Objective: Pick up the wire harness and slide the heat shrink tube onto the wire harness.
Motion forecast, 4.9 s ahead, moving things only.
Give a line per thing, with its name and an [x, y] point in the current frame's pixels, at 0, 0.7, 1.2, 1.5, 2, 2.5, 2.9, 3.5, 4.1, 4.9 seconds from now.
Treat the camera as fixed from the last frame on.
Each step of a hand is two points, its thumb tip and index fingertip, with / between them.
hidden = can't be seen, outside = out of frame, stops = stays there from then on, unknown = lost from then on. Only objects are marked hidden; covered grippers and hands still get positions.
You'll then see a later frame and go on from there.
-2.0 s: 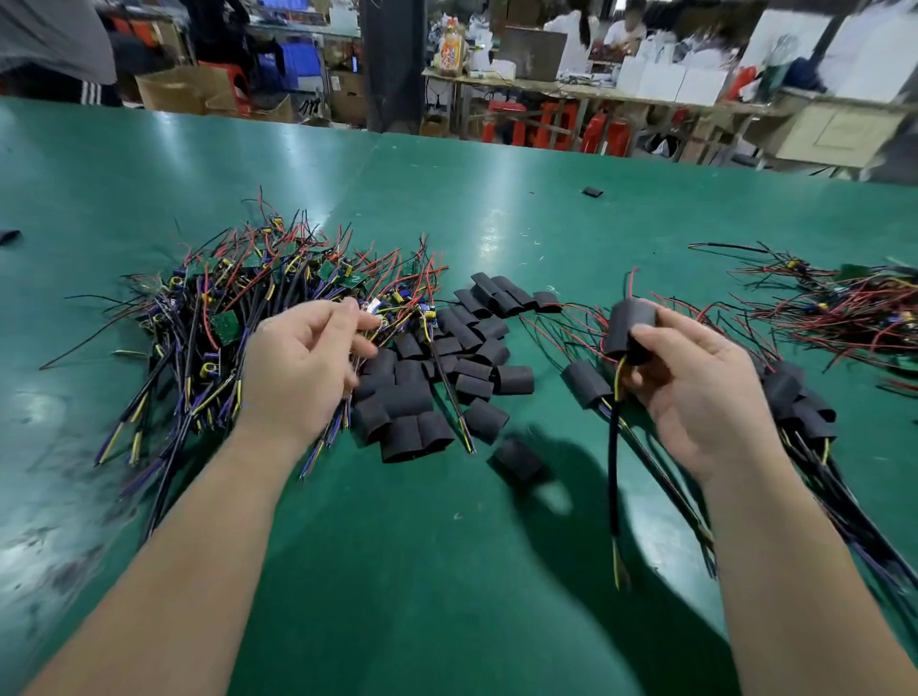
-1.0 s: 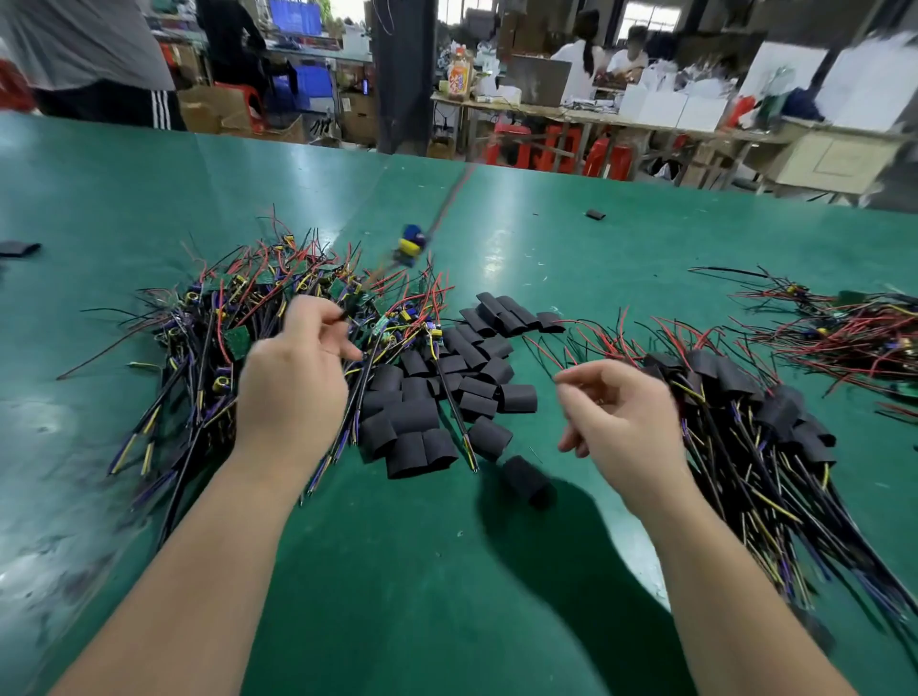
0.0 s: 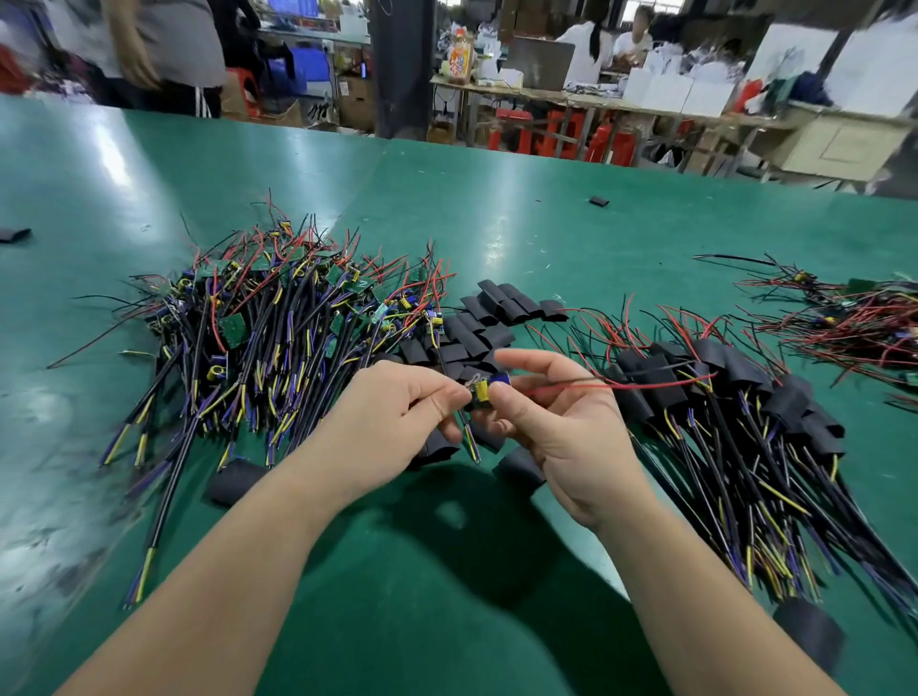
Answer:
wire harness with small circuit board: [483, 389] [422, 343] [434, 352] [444, 363] [440, 361] [487, 374] [490, 391] [490, 392] [489, 371] [490, 384]
black heat shrink tube: [521, 471] [530, 453] [663, 328] [666, 334] [667, 327] [535, 367] [538, 373] [520, 384] [510, 370] [511, 382]
left hand: [468, 385]/[476, 426] [401, 338]/[418, 365] [414, 350]/[433, 372] [425, 361]/[439, 386] [421, 355]/[434, 383] [469, 374]/[480, 405] [474, 396]/[479, 431] [481, 391]/[484, 422] [475, 379]/[484, 375] [482, 393]/[484, 383]
right hand: [494, 396]/[494, 359] [514, 470]/[537, 458] [693, 314]/[661, 306] [704, 318]/[662, 318] [743, 315]/[663, 307] [535, 369]/[541, 353] [549, 385]/[542, 351] [511, 396]/[515, 360] [529, 366]/[509, 351] [495, 402]/[490, 352]

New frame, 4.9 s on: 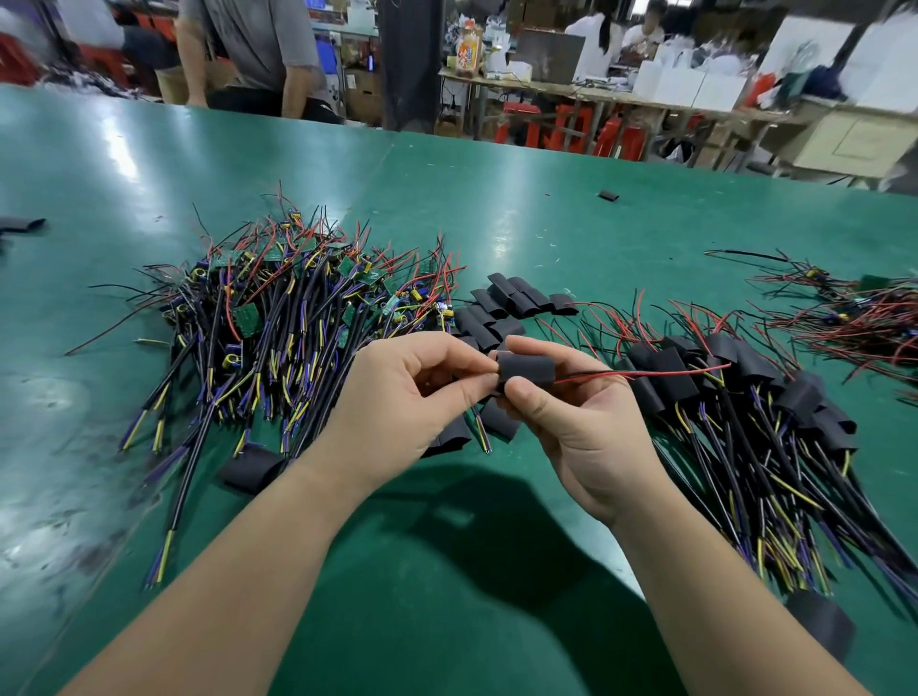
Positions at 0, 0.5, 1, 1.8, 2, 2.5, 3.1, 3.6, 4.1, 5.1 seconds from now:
wire harness with small circuit board: [505, 373] [502, 371] [501, 367] [554, 362] [653, 350] [661, 377] hidden hidden hidden hidden
black heat shrink tube: [526, 372] [518, 361] [520, 355] [564, 323] [651, 306] [654, 358] hidden hidden hidden hidden
wire harness with small circuit board: hidden hidden hidden hidden hidden hidden hidden hidden [384, 320] [507, 377]
left hand: [496, 383]/[499, 373] [483, 375]/[465, 338] [475, 374]/[471, 342] [460, 340]/[464, 336] [379, 327]/[384, 320] [345, 355]/[322, 341] [344, 335]/[330, 348] [295, 364]/[320, 303] [356, 329]/[344, 332] [487, 379]/[479, 371]
right hand: [510, 391]/[505, 342] [511, 387]/[521, 358] [511, 385]/[513, 328] [555, 334]/[573, 333] [655, 307]/[670, 291] [649, 369]/[652, 358] [599, 382]/[614, 339] [582, 378]/[573, 361] [579, 375]/[567, 363] [523, 366]/[507, 366]

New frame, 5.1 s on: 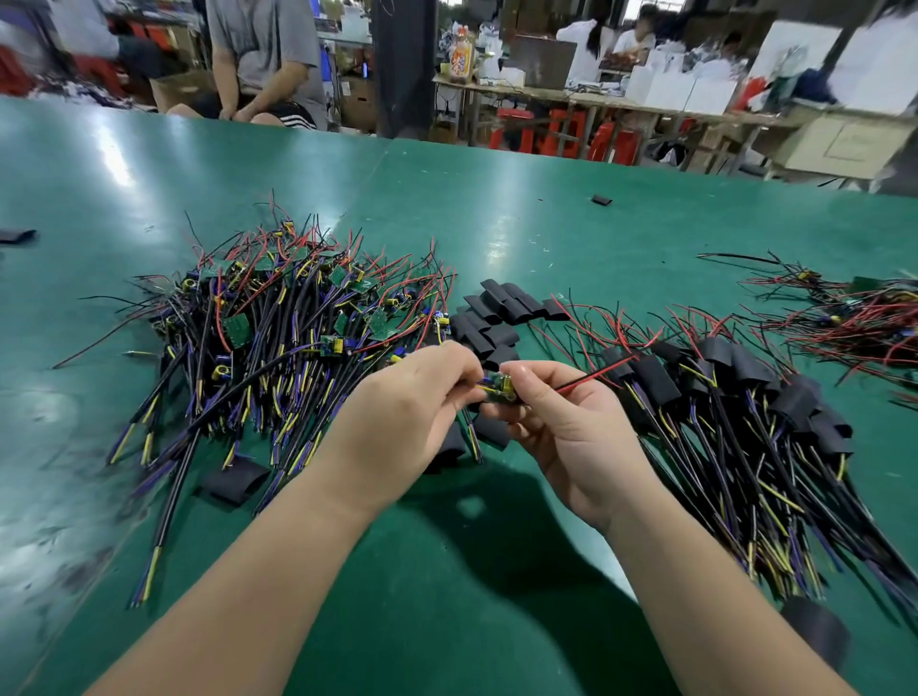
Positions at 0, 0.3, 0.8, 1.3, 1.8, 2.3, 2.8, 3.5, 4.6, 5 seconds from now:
wire harness with small circuit board: [498, 386] [484, 403] [436, 363] [433, 369] [426, 372] [435, 407] [435, 405] [433, 407] [476, 381] [477, 387]
black heat shrink tube: [452, 442] [452, 442] [444, 442] [467, 452] [509, 455] [616, 348] [616, 347] [594, 350] [523, 372] [511, 385]
left hand: [477, 388]/[470, 380] [465, 403]/[460, 399] [415, 365]/[413, 372] [411, 371]/[409, 378] [410, 370]/[409, 382] [421, 402]/[419, 414] [417, 400]/[413, 410] [416, 402]/[412, 416] [459, 388]/[458, 394] [461, 393]/[457, 391]
right hand: [513, 375]/[498, 374] [493, 383]/[490, 386] [453, 433]/[443, 401] [456, 470]/[466, 463] [493, 472]/[478, 430] [627, 339]/[624, 340] [633, 338]/[603, 346] [612, 340]/[582, 339] [524, 395]/[526, 364] [513, 414]/[519, 370]

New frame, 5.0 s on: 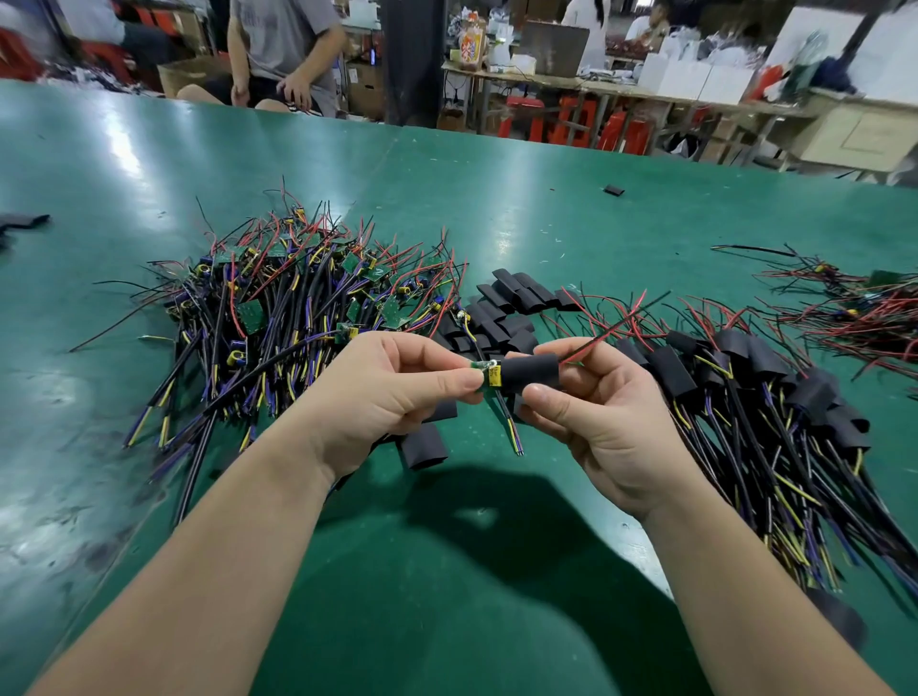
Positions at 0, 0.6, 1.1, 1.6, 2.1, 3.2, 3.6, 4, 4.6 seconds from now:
wire harness with small circuit board: [495, 375] [493, 374] [503, 363] [502, 364] [499, 371] [492, 376] [490, 374] [490, 381] [637, 367]
black heat shrink tube: [529, 373] [523, 372] [535, 361] [532, 362] [522, 368] [514, 378] [513, 374] [501, 381] [640, 333]
left hand: [479, 381]/[474, 379] [495, 397]/[470, 390] [504, 399]/[491, 374] [499, 378]/[497, 367] [503, 389]/[488, 382] [485, 382]/[476, 376] [489, 387]/[479, 383] [480, 378]/[483, 382] [356, 328]/[356, 324]
right hand: [531, 403]/[537, 359] [532, 396]/[529, 364] [539, 376]/[538, 357] [537, 378]/[534, 357] [527, 387]/[528, 359] [512, 400]/[505, 353] [548, 372]/[512, 330] [531, 385]/[506, 344] [639, 333]/[633, 313]

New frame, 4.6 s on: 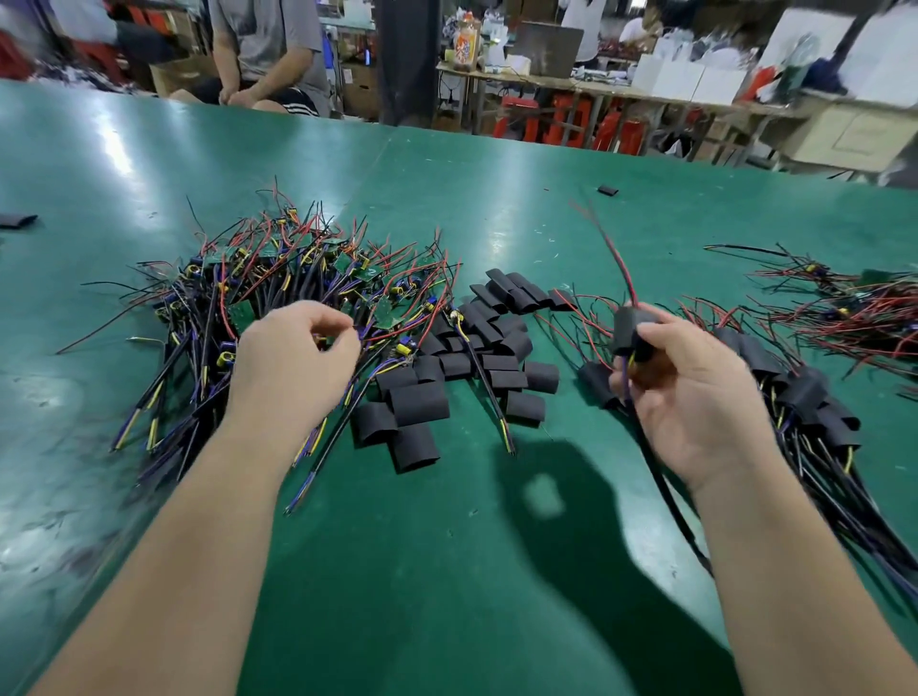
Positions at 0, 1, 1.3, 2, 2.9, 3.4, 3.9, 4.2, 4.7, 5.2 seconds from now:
wire harness with small circuit board: hidden [432, 316] [493, 363] [498, 360] [512, 371] [501, 365] [454, 328] [436, 323] [431, 332] [435, 342]
black heat shrink tube: [525, 408] [525, 408] [525, 408] [525, 408] [525, 408] [525, 408] [525, 408] [528, 422] [569, 381] [637, 320]
left hand: [348, 327]/[348, 324] [408, 302]/[413, 285] [474, 365]/[482, 343] [470, 364]/[482, 337] [499, 393]/[484, 385] [481, 375]/[482, 382] [437, 340]/[442, 352] [417, 333]/[426, 349] [405, 343]/[410, 360] [406, 351]/[421, 366]
right hand: [631, 331]/[625, 311] [512, 396]/[507, 368] [522, 374]/[504, 352] [540, 348]/[527, 339] [543, 355]/[535, 348] [549, 349]/[536, 336] [537, 400]/[526, 377] [509, 430]/[529, 416] [550, 380]/[561, 351] [648, 306]/[629, 320]

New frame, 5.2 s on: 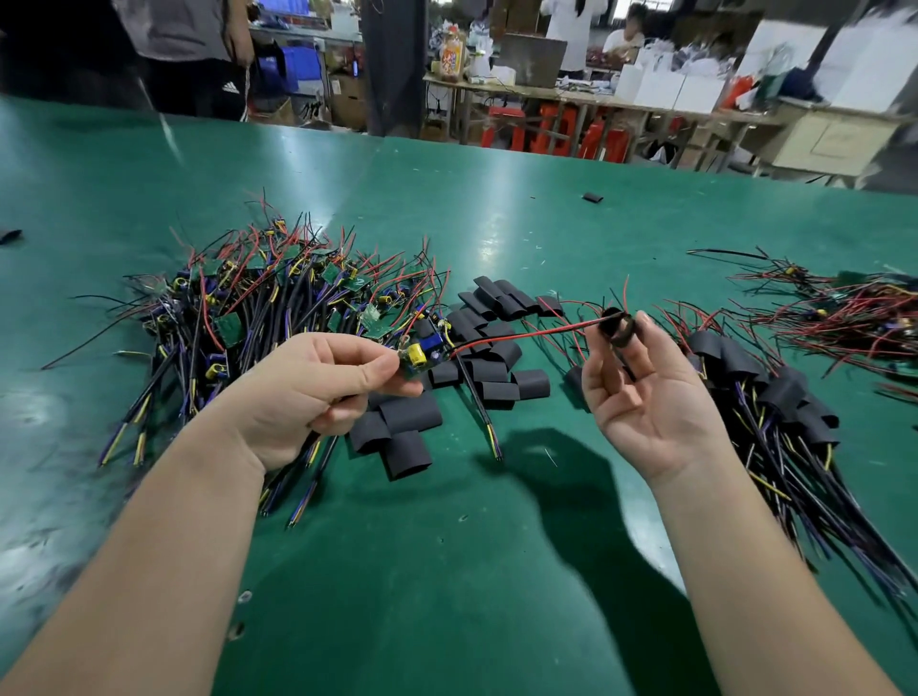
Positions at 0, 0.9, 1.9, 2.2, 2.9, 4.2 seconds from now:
wire harness with small circuit board: [422, 350] [461, 364] [470, 375] [469, 377] [470, 392] [486, 366]
black heat shrink tube: [617, 326] [508, 356] [517, 364] [518, 370] [495, 387] [499, 368]
left hand: [393, 360]/[409, 375] [431, 374]/[446, 392] [440, 388]/[455, 403] [438, 391]/[449, 403] [452, 400]/[466, 405] [446, 369]/[476, 355]
right hand: [629, 311]/[612, 325] [519, 368]/[515, 334] [516, 392]/[518, 339] [521, 393]/[517, 349] [504, 407]/[493, 369] [522, 344]/[495, 358]

